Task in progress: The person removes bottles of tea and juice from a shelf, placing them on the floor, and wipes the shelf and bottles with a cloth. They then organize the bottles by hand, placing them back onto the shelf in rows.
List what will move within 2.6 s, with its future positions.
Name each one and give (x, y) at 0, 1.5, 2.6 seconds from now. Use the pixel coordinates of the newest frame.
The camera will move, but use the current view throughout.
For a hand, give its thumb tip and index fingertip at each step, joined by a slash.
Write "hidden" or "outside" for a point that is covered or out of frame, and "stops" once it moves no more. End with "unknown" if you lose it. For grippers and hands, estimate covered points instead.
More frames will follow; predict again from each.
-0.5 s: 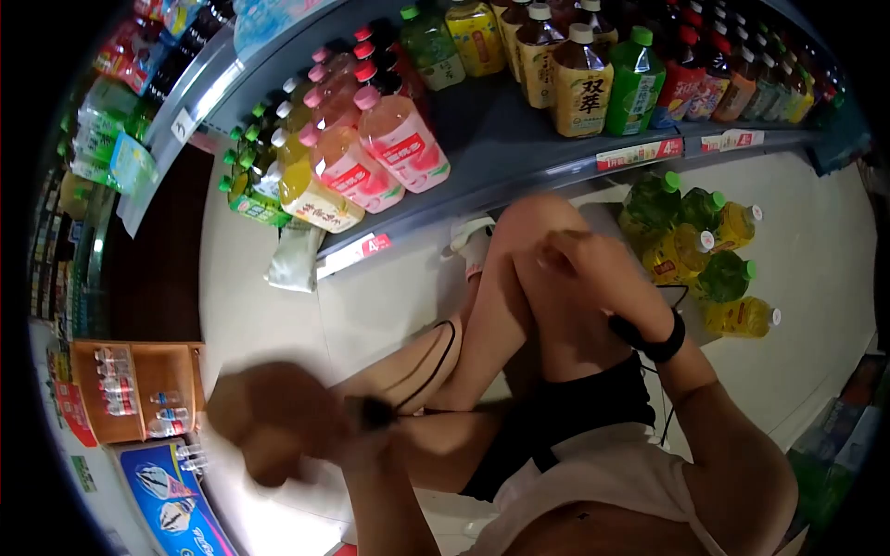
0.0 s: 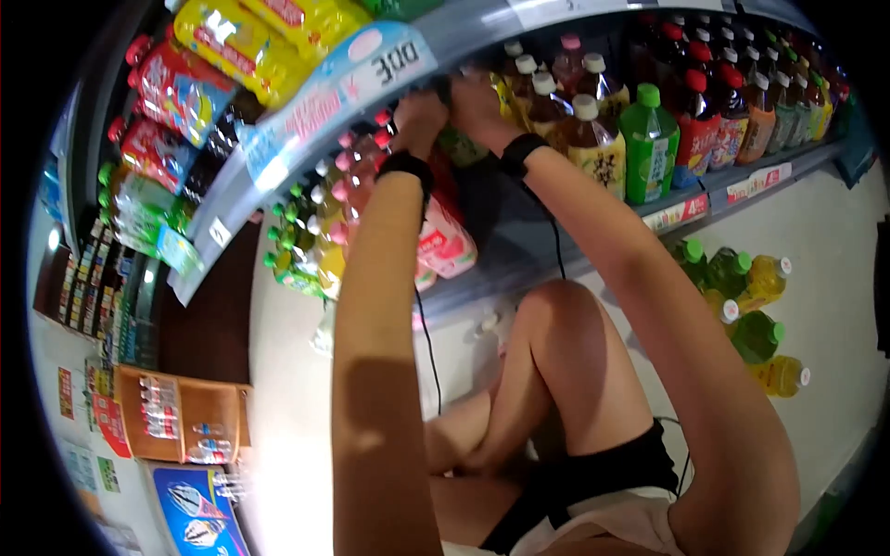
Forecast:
green tea bottle: (456, 139) (470, 178) (488, 305)
yellow drink bottle: (502, 103) (506, 162) (530, 312)
left hand: (444, 102)/(431, 91) (490, 213)/(468, 196) (502, 352)/(484, 296)
right hand: (450, 106)/(454, 80) (512, 185)/(521, 141) (594, 268)/(601, 224)

